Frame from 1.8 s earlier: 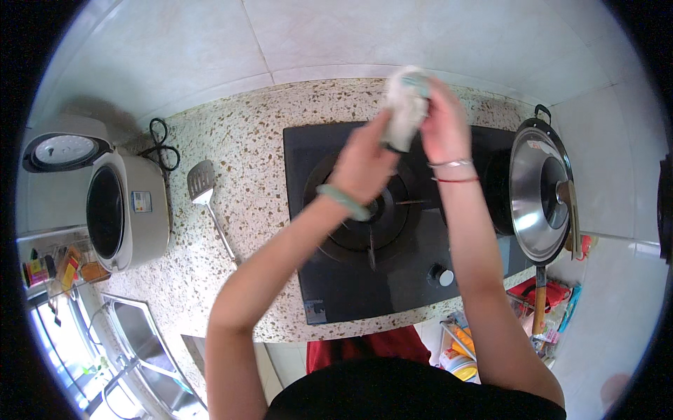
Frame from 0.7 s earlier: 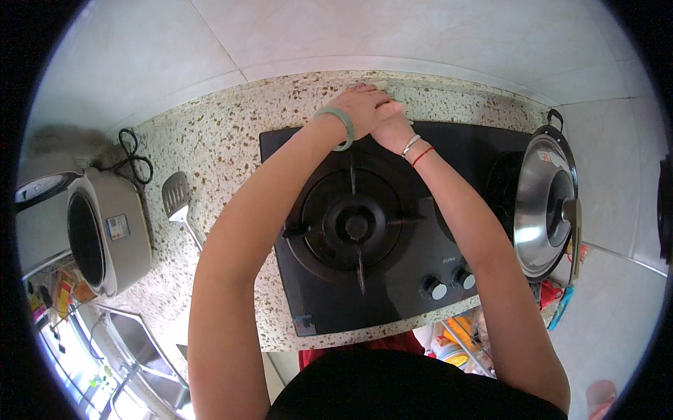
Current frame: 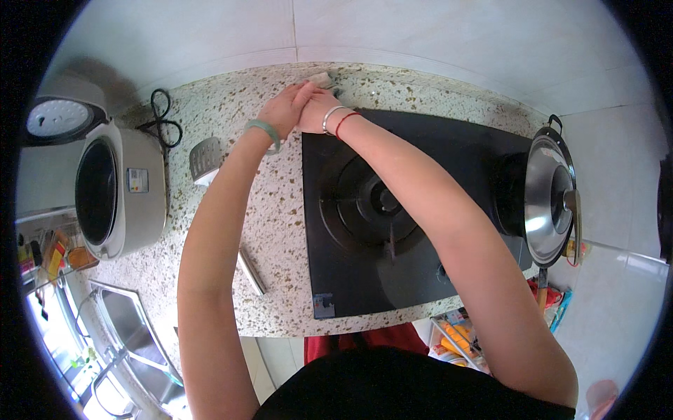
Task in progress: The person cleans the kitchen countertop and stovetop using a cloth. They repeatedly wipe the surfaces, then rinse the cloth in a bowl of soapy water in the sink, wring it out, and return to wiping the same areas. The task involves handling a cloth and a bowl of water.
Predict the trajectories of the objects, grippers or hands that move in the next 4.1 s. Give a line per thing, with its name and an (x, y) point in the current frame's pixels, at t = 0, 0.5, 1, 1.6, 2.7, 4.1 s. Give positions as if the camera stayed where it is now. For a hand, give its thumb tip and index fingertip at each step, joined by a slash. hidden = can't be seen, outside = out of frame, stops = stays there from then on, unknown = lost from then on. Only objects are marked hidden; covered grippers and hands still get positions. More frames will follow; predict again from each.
white and green cloth: (319, 85) (281, 150) (287, 236) (301, 332) (300, 145) (318, 123)
left hand: (307, 92)/(314, 86) (276, 157)/(283, 146) (292, 234)/(293, 220) (301, 315)/(297, 301) (321, 146)/(329, 134) (323, 158)/(334, 133)
right hand: (294, 118)/(296, 112) (261, 173)/(259, 147) (270, 247)/(265, 215) (303, 315)/(295, 306) (311, 171)/(323, 140) (324, 145)/(332, 136)

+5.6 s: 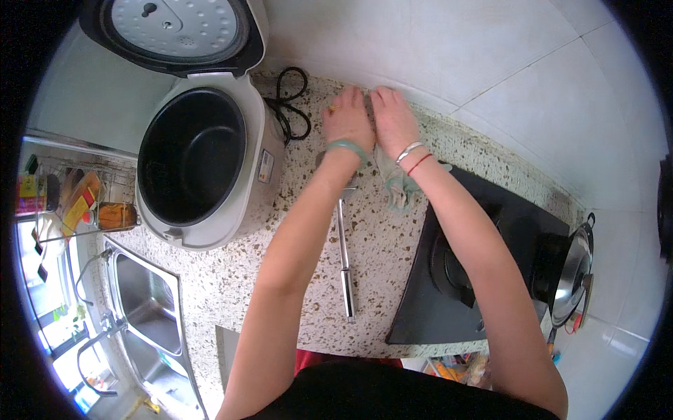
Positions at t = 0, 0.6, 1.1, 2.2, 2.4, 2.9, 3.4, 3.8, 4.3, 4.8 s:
white and green cloth: (395, 181) (395, 181) (395, 181) (395, 181) (395, 181) (395, 181) (395, 181) (395, 181) (395, 181) (402, 160)
left hand: (359, 112)/(351, 88) (395, 128)/(387, 98) (382, 123)/(376, 92) (375, 127)/(379, 95) (346, 119)/(348, 86) (387, 128)/(391, 98) (392, 132)/(390, 99) (357, 123)/(356, 91) (334, 112)/(324, 81) (380, 152)/(382, 128)
right hand: (374, 110)/(370, 95) (417, 140)/(414, 120) (408, 124)/(401, 103) (411, 125)/(399, 99) (410, 122)/(398, 100) (420, 125)/(410, 103) (418, 126)/(406, 102) (414, 123)/(400, 99) (414, 125)/(408, 104) (396, 156)/(400, 141)

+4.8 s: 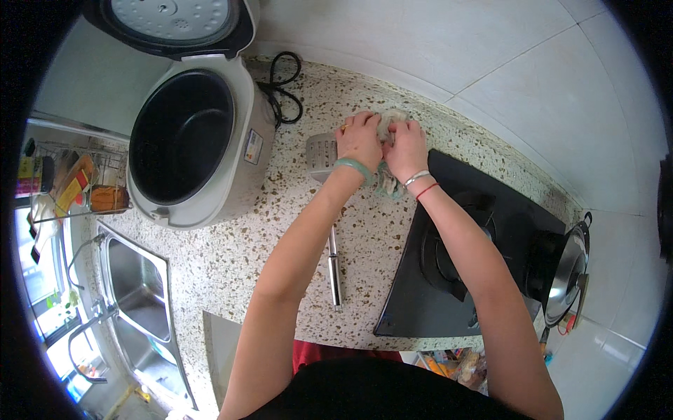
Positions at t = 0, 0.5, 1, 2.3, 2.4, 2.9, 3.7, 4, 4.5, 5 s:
white and green cloth: (388, 142) (296, 62) (353, 68) (401, 78) (414, 84) (465, 110) (475, 199) (421, 201) (409, 138) (352, 91)
left hand: (370, 139)/(373, 115) (323, 91)/(310, 68) (365, 96)/(357, 77) (398, 108)/(390, 88) (408, 112)/(400, 93) (450, 131)/(444, 114) (427, 131)/(429, 123) (387, 165)/(396, 152) (386, 163)/(391, 139) (339, 128)/(336, 98)
right hand: (387, 143)/(391, 129) (319, 85)/(311, 70) (368, 96)/(363, 82) (404, 109)/(393, 98) (413, 112)/(404, 101) (451, 132)/(445, 119) (459, 160)/(447, 142) (423, 169)/(423, 149) (396, 152)/(392, 131) (342, 110)/(338, 93)

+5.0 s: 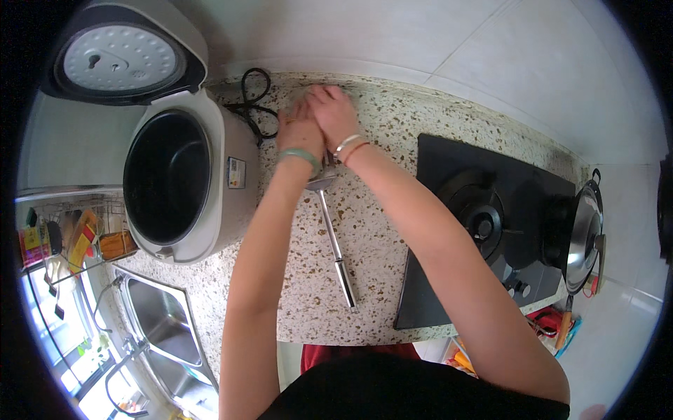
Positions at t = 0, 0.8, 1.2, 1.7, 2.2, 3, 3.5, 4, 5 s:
white and green cloth: (319, 97) (381, 117) (417, 100) (403, 101) (341, 102) (360, 147) (381, 101) (311, 96) (392, 232)
left hand: (324, 131)/(315, 101) (381, 153)/(387, 126) (406, 134)/(420, 109) (395, 130)/(404, 102) (337, 118)/(348, 93) (353, 121)/(386, 95) (376, 116)/(378, 103) (324, 132)/(309, 109) (394, 272)/(391, 241)
right hand: (323, 112)/(315, 97) (388, 139)/(382, 125) (425, 118)/(425, 110) (400, 119)/(401, 111) (339, 122)/(338, 113) (369, 157)/(367, 136) (378, 118)/(382, 101) (315, 115)/(306, 100) (370, 254)/(380, 234)

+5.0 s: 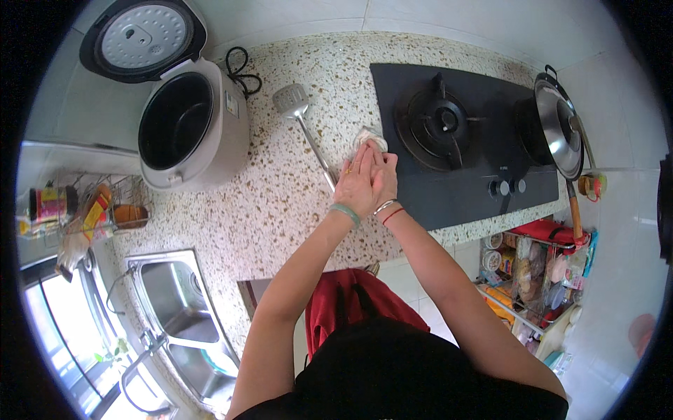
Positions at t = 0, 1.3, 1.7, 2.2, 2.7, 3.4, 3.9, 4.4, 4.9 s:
white and green cloth: (369, 142) (416, 172) (428, 197) (467, 176) (483, 142) (492, 112) (516, 164) (515, 198) (455, 200)
left hand: (380, 174)/(369, 147) (408, 191)/(407, 168) (430, 221)/(426, 198) (480, 189)/(466, 174) (491, 150)/(485, 137) (516, 134)/(504, 115) (538, 189)/(528, 169) (518, 229)/(522, 209) (456, 239)/(462, 212)
right hand: (356, 169)/(361, 151) (404, 197)/(404, 180) (423, 227)/(422, 210) (449, 188)/(457, 170) (465, 140)/(474, 127) (488, 128)/(489, 121) (514, 180)/(516, 170) (501, 214)/(509, 200) (433, 226)/(443, 204)

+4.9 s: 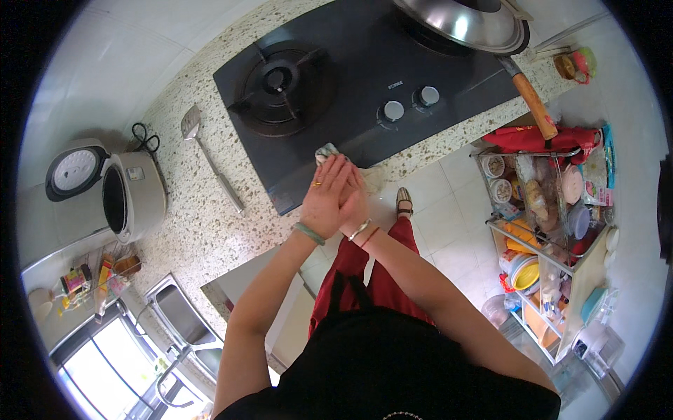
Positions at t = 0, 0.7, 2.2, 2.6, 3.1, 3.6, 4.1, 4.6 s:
white and green cloth: (328, 155) (277, 204) stops
lidded wok with wooden handle: (463, 17) (463, 17) outside outside (272, 60) (258, 76) stops
left hand: (353, 197)/(348, 163) (352, 170)/(333, 139) (511, 73)/(508, 85) (490, 82)/(489, 95) (371, 135)/(381, 146) (337, 154)/(347, 161) (328, 151)/(348, 163) (307, 199)/(285, 182)
right hand: (322, 191)/(324, 164) (327, 184)/(316, 161) (511, 103)/(514, 103) (490, 125)/(490, 125) (371, 192)/(373, 194) (326, 207)/(329, 209) (323, 203)/(326, 207) (319, 214)/(292, 200)

